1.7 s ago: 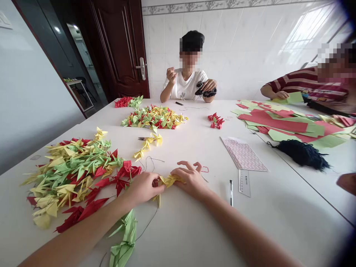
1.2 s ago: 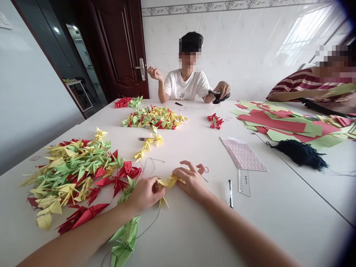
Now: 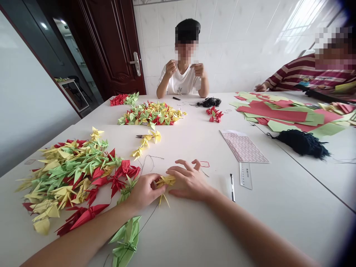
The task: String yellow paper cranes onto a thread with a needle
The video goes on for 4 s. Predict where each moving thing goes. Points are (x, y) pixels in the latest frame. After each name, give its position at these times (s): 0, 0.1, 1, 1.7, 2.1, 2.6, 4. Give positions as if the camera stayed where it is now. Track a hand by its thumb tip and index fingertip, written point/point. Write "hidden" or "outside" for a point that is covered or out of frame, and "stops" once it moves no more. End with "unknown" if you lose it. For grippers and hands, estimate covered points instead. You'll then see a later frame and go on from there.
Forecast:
string of yellow paper cranes: (169, 179) (169, 180) (176, 178) (179, 174) stops
black thread: (149, 217) (149, 217) (150, 222) (150, 219) (150, 224) (150, 228) (150, 229)
left hand: (166, 185)/(165, 186) (167, 186)/(165, 187) (168, 191)/(168, 180) (167, 185)/(162, 186) (161, 184)/(160, 188) (161, 187)/(160, 192) (157, 186)/(154, 190)
right hand: (170, 188)/(168, 174) (170, 193)/(164, 175) (171, 183)/(166, 185) (179, 172)/(173, 176) (180, 172)/(176, 177) (177, 185)/(167, 172) (178, 176)/(172, 170)

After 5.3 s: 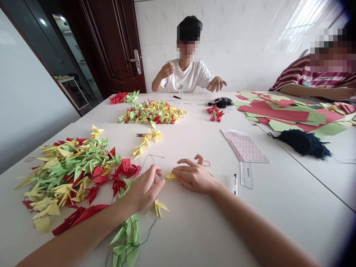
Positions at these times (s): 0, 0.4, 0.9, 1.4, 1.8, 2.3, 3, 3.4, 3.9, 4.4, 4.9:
yellow paper crane: (160, 207) (160, 207) (166, 214) (162, 195) (166, 196) (166, 191) (165, 193) (168, 187) (168, 183) stops
black thread: (151, 228) (159, 189) (146, 236) (146, 222) (152, 226) (149, 225) (153, 212) (145, 222) (142, 222) (142, 222) (142, 216)
left hand: (162, 178)/(162, 173) (169, 229)/(149, 218) (153, 224)/(148, 229) (152, 200)/(153, 209) (156, 210)/(154, 214) (162, 210)/(154, 219) (159, 237)/(143, 218) (170, 206)/(163, 188) (162, 193)/(159, 190) (161, 188)/(154, 202) (170, 195)/(157, 182)
right hand: (178, 175)/(173, 173) (178, 175)/(175, 171) (169, 210)/(156, 202) (178, 205)/(162, 186) (168, 203)/(162, 191) (168, 196)/(165, 183) (169, 193)/(161, 175) (171, 188)/(164, 168) (172, 183)/(164, 175) (172, 179)/(169, 176) (171, 182)/(174, 183)

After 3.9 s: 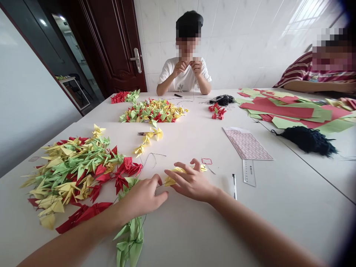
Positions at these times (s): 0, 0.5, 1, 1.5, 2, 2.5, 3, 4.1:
yellow paper crane: (170, 180) (170, 179) (169, 179) (169, 178) (167, 171) (167, 176) (163, 168) (171, 172)
black thread: (145, 220) (145, 219) (144, 213) (143, 207) (143, 202) stops
left hand: (164, 190)/(161, 188) (163, 186)/(156, 200) (172, 193)/(159, 181) (169, 187)/(163, 178) (165, 174)/(165, 170) (168, 181)/(167, 174) (164, 171)/(161, 167) (163, 171)/(155, 179)
right hand: (174, 181)/(166, 173) (174, 177)/(171, 174) (172, 179)/(176, 181) (174, 177)/(170, 170) (176, 173)/(172, 171) (180, 167)/(177, 165) (179, 169)/(176, 166) (174, 173)/(173, 170)

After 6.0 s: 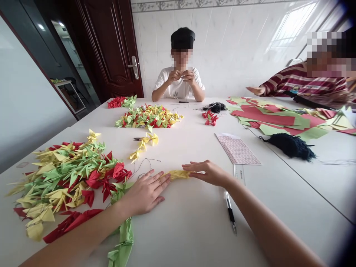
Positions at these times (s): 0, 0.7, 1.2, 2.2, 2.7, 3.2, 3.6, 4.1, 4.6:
right hand: (190, 174)/(181, 169) (184, 178)/(171, 171) (183, 182)/(169, 171) (181, 183)/(168, 172) (179, 185)/(167, 173) (180, 186)/(168, 171) (179, 188)/(169, 168) (178, 188)/(168, 172) (179, 191)/(167, 172)

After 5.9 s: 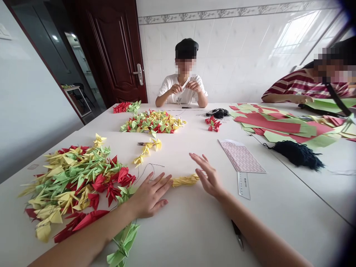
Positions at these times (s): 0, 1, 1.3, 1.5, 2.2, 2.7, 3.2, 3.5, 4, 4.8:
string of yellow paper cranes: (182, 180) (178, 182) (178, 182) (178, 182) (173, 182) (176, 183) (179, 185) (179, 185) (183, 183) (186, 182)
left hand: (167, 201)/(175, 181) (165, 191)/(164, 178) (156, 192)/(164, 173) (156, 188)/(163, 180) (155, 189)/(156, 190) (163, 187)/(162, 189) (167, 190)/(166, 191) (163, 188)/(167, 193) (164, 187)/(167, 188) (163, 187)/(165, 191)
right hand: (196, 169)/(189, 155) (194, 189)/(188, 174) (212, 174)/(199, 172) (209, 173)/(199, 173) (176, 192)/(169, 176) (181, 190)/(173, 175) (172, 190)/(170, 185) (177, 188)/(172, 183) (182, 193)/(176, 174) (197, 186)/(190, 169)

